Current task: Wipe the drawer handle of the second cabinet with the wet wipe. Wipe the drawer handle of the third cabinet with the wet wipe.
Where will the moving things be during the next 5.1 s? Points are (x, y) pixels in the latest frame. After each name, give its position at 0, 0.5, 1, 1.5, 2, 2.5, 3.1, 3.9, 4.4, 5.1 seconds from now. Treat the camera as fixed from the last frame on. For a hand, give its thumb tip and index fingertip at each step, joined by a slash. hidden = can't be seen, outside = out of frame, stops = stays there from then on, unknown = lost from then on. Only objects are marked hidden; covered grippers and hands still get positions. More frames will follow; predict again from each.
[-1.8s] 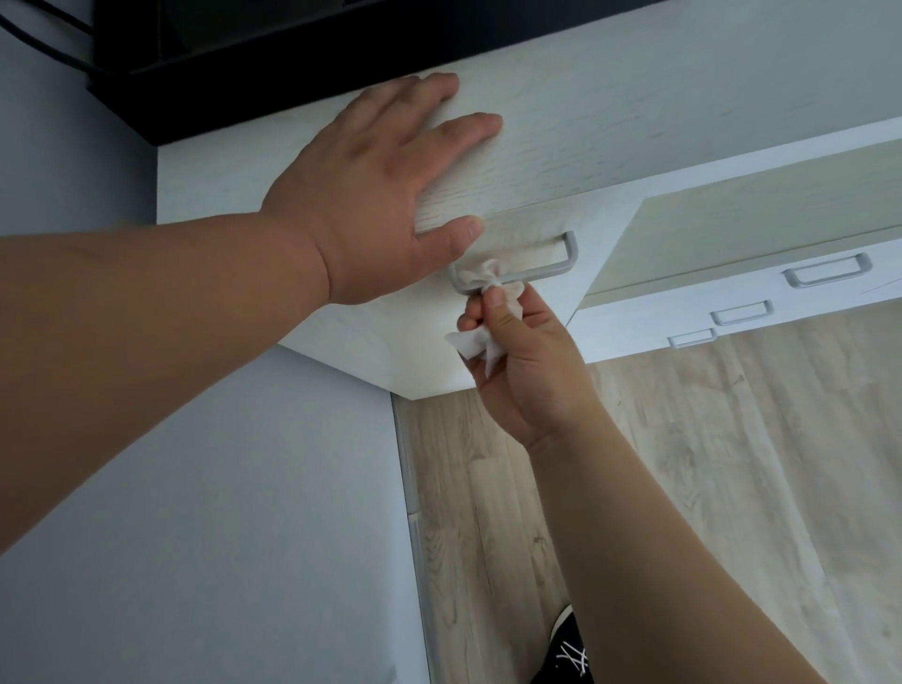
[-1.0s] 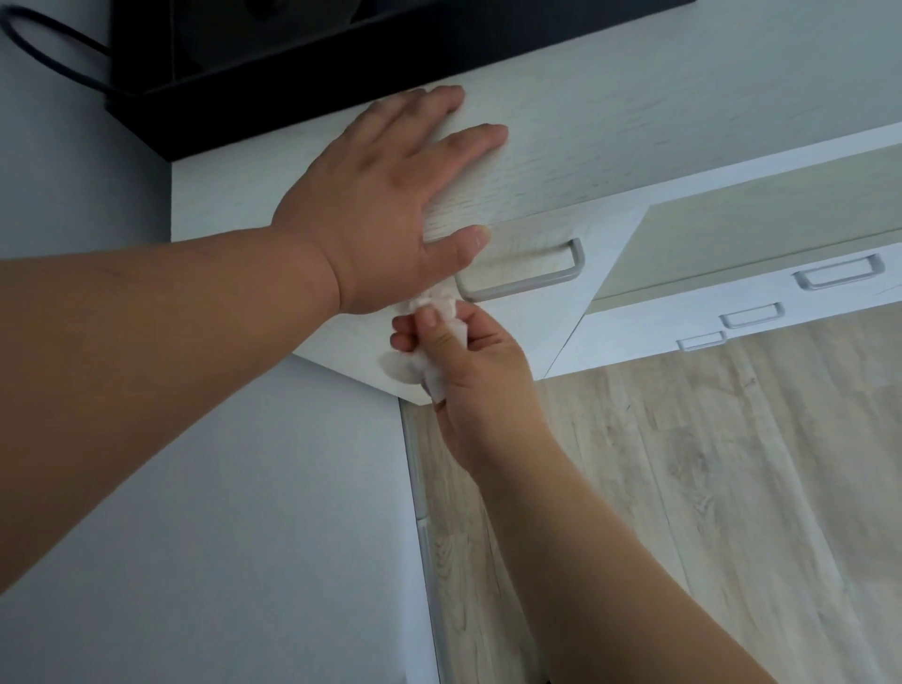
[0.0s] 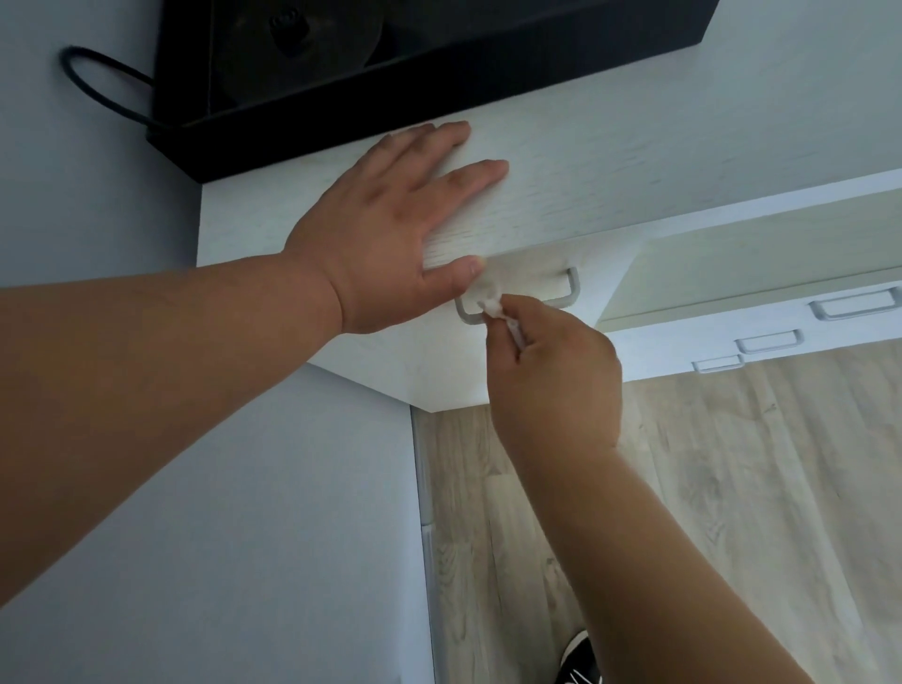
white wet wipe: (492, 303) (539, 298) (552, 293) (589, 295) (625, 275) outside hidden hidden hidden hidden
left hand: (474, 256)/(489, 156) (474, 257)/(489, 158) (471, 259)/(489, 161) (473, 260)/(490, 162) (486, 260)/(493, 158) outside unknown
right hand: (503, 309)/(491, 304) (537, 290)/(527, 300) (550, 293)/(541, 293) (584, 295)/(564, 330) (646, 278)/(623, 314) outside unknown

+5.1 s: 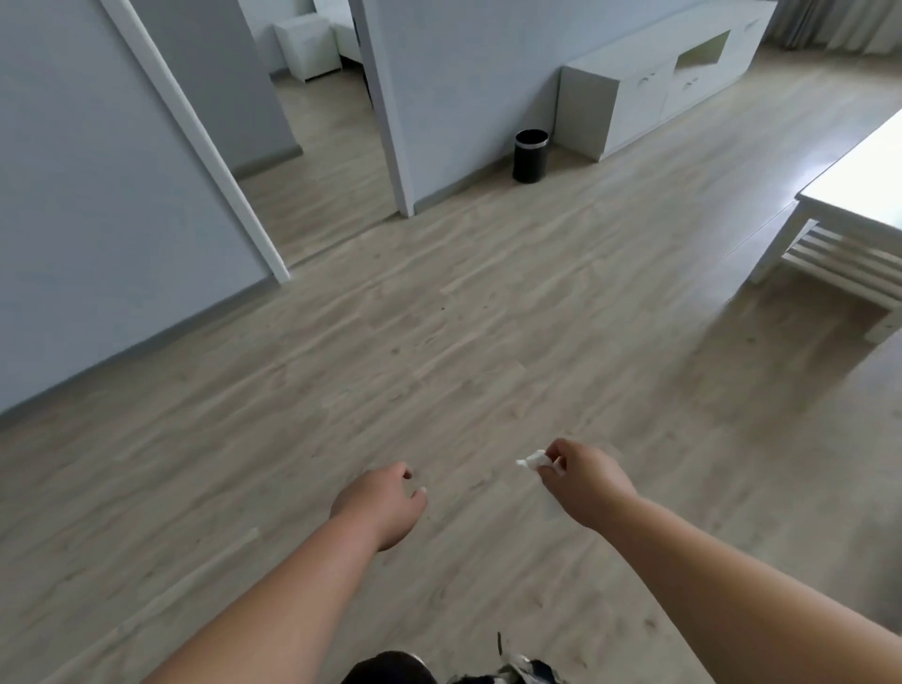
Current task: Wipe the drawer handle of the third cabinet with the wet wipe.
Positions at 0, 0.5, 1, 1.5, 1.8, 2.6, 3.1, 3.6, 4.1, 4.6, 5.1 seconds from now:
white wet wipe: (534, 461) (599, 342) (611, 231) (655, 183) (688, 147) (687, 83) (684, 58) (704, 29) (681, 17) (675, 13) (672, 31)
left hand: (424, 486)/(410, 473) (521, 354)/(512, 347) (548, 241)/(540, 242) (595, 190)/(587, 194) (623, 156)/(613, 163) (647, 84)/(642, 92) (645, 59)/(640, 66) (661, 31)/(655, 39) (649, 20)/(644, 27) (649, 15)/(646, 21) (653, 28)/(650, 34)
right hand: (542, 462)/(546, 465) (603, 342)/(607, 348) (610, 226)/(616, 238) (654, 179)/(659, 188) (686, 143)/(693, 152) (685, 81)/(691, 87) (683, 55)/(686, 61) (703, 27)/(707, 31) (681, 15)/(685, 19) (676, 11)/(677, 16) (674, 30)/(675, 33)

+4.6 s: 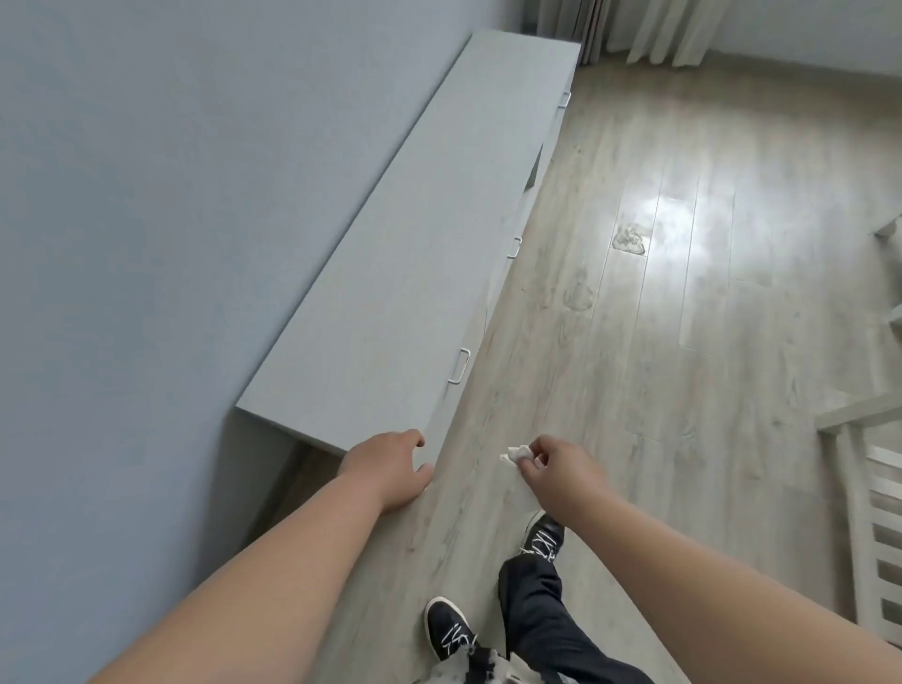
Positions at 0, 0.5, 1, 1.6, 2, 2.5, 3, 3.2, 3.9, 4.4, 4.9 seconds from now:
white wet wipe: (517, 456) (495, 369) (478, 379) (460, 377) (456, 383) (458, 377) (469, 359) (461, 365) (467, 358) (468, 344) (468, 348)
left hand: (429, 460)/(421, 438) (440, 375)/(433, 367) (450, 345)/(448, 326) stops
right hand: (517, 448)/(530, 467) (497, 364)/(503, 376) (483, 370)/(482, 374) (467, 378)/(456, 372) (461, 378)/(455, 386) (464, 372)/(461, 377) (477, 355)/(470, 354) (466, 361)/(465, 363) (476, 353)/(471, 350) (465, 351)/(465, 349) (470, 347)/(472, 356)

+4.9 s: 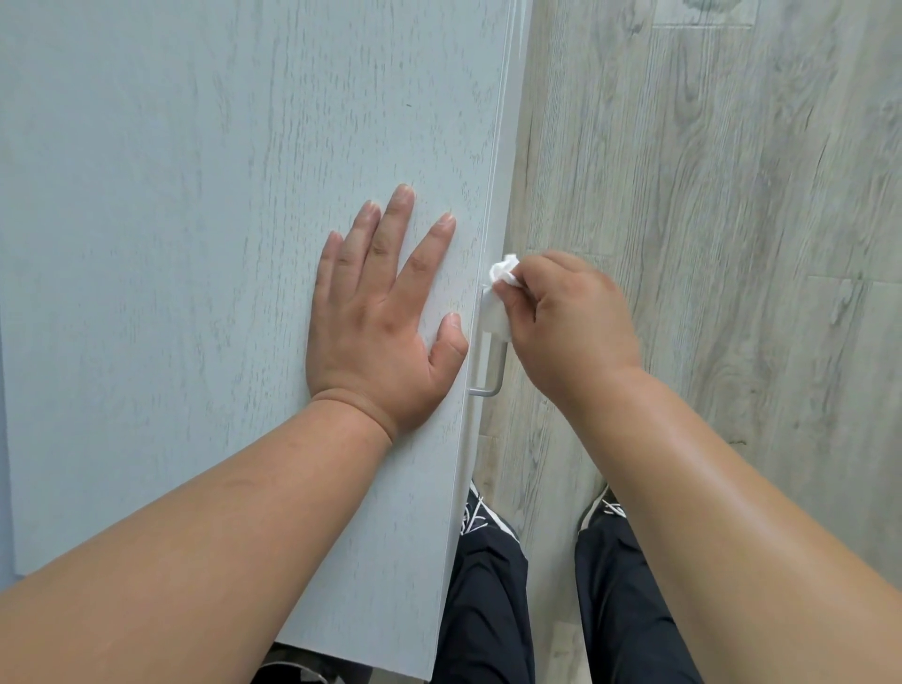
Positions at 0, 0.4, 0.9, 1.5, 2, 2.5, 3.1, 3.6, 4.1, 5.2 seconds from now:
white wet wipe: (502, 282) (501, 298) (496, 287) (494, 298) (492, 297) (502, 317) (498, 305) (497, 338) (500, 326) (501, 336)
right hand: (508, 278)/(519, 303) (510, 282)/(518, 304) (504, 284)/(494, 280) (514, 296)/(503, 291) (504, 303)/(493, 285) (512, 320)/(503, 293) (505, 311)/(497, 299) (505, 338)/(496, 326) (503, 320)/(508, 327) (503, 356)/(495, 326)

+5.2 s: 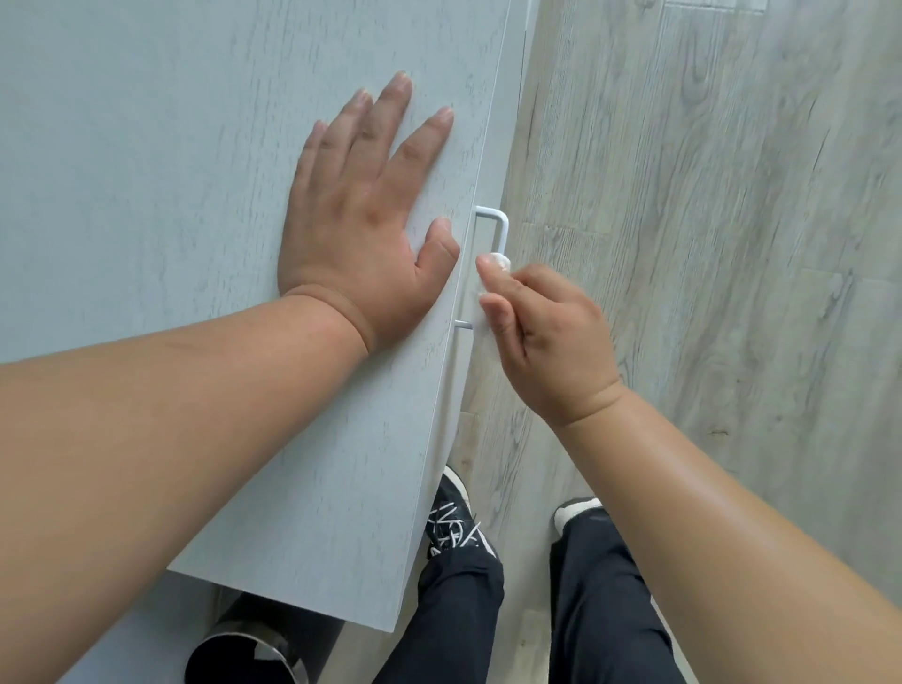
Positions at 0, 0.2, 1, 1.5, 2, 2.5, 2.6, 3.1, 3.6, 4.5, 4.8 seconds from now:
white wet wipe: (496, 264) (489, 287) (492, 308) (504, 315) (500, 345) (492, 350) (496, 350) (483, 366) (489, 365) (485, 371) hidden
left hand: (436, 218)/(429, 108) (438, 216)/(430, 111) (436, 216)/(430, 113) (495, 277)/(505, 201) (485, 287)/(482, 162) (484, 273)/(479, 153) (485, 270)/(477, 154) (480, 273)/(478, 157) (475, 289)/(471, 165) (483, 290)/(479, 167) unknown
right hand: (496, 282)/(490, 257) (496, 274)/(491, 258) (494, 283)/(500, 287) (486, 269)/(518, 285) (471, 305)/(507, 316) (470, 309)/(507, 322) (469, 303)/(506, 319) (461, 317)/(502, 337) (467, 326)/(491, 329) (459, 328)/(495, 333) unknown

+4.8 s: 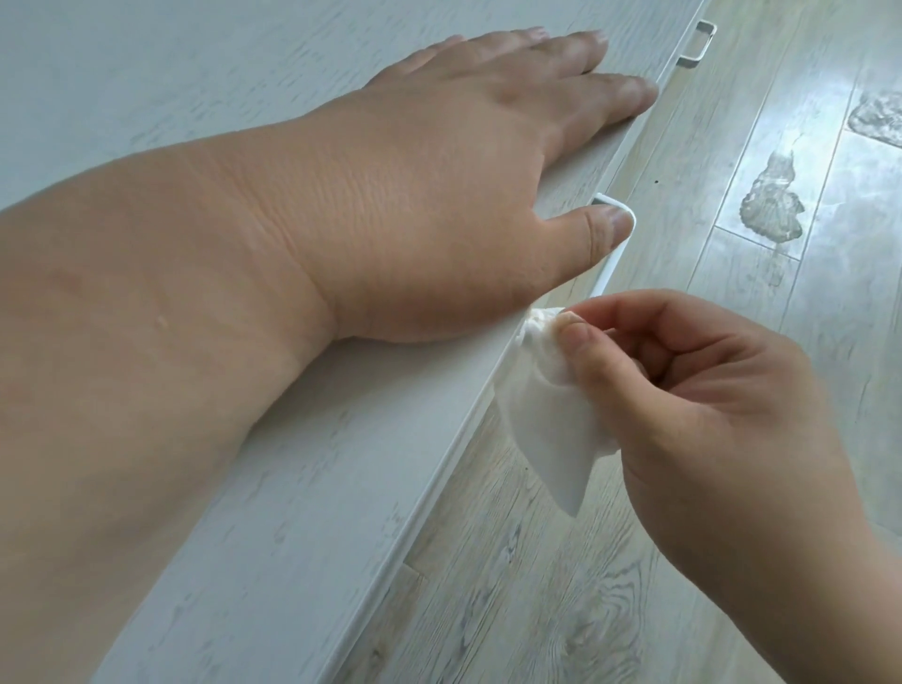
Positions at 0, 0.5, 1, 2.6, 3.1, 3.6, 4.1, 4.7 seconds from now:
white wet wipe: hidden hidden hidden hidden hidden (545, 420) (603, 349) (597, 300)

